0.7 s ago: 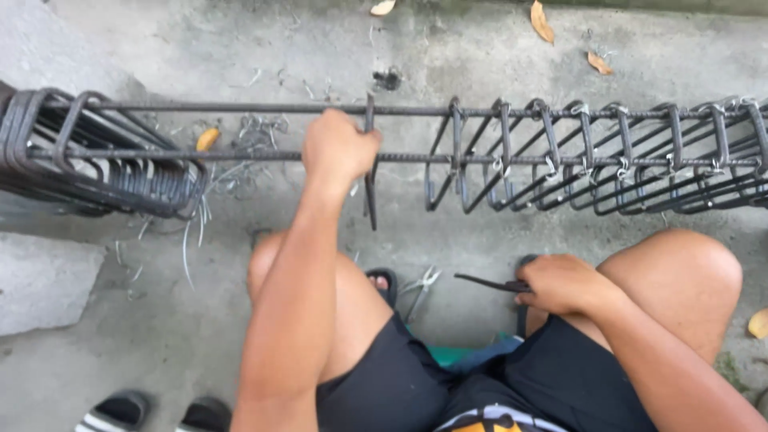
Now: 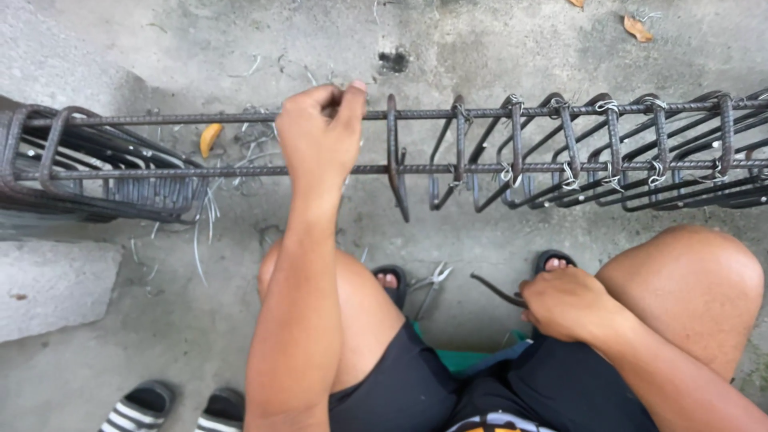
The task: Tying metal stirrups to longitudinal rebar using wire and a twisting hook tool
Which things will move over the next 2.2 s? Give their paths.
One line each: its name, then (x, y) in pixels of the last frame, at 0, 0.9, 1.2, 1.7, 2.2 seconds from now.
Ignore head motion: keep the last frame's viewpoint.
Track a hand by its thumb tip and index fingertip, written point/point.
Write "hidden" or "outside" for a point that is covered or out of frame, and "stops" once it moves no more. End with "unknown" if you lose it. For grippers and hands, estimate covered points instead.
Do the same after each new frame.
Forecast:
rectangular steel stirrup: (396, 156) (414, 154) stops
left hand: (367, 98)/(363, 118) (410, 145)/(399, 153) (409, 142)/(398, 148) (407, 136)/(397, 148) (402, 128)/(391, 141)

